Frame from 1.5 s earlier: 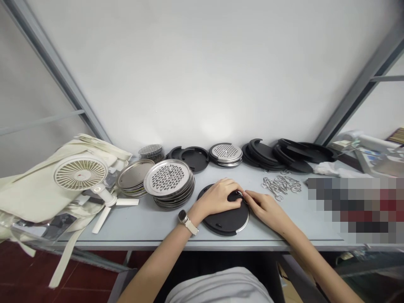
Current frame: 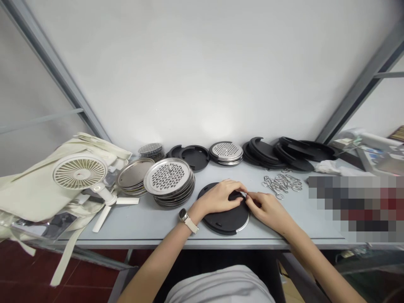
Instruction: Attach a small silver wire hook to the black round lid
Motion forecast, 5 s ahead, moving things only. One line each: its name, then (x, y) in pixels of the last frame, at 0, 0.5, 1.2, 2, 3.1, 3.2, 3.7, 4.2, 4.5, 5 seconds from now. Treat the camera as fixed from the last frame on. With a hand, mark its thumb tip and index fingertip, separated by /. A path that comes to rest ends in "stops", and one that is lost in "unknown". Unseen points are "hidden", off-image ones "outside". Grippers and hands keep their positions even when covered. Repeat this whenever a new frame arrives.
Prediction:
right hand: (245, 197)/(249, 208) (244, 197)/(251, 208) (245, 194)/(241, 198) (245, 194)/(246, 205) (245, 194)/(250, 198) stops

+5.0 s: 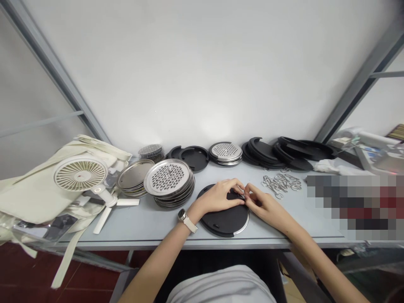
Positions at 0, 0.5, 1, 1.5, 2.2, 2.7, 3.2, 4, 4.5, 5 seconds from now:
left hand: (244, 203)/(248, 192) (245, 203)/(247, 195) (243, 201)/(237, 196) stops

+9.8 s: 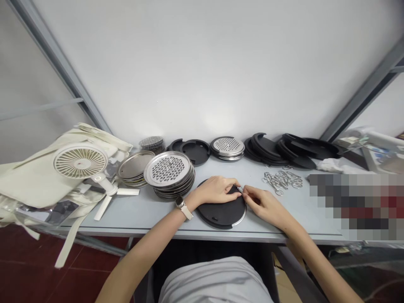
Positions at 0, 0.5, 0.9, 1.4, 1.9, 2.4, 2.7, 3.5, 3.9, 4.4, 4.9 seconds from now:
left hand: (239, 195)/(240, 189) (240, 194)/(240, 192) (238, 196)/(232, 191) (239, 198)/(240, 187) (241, 198)/(241, 189) stops

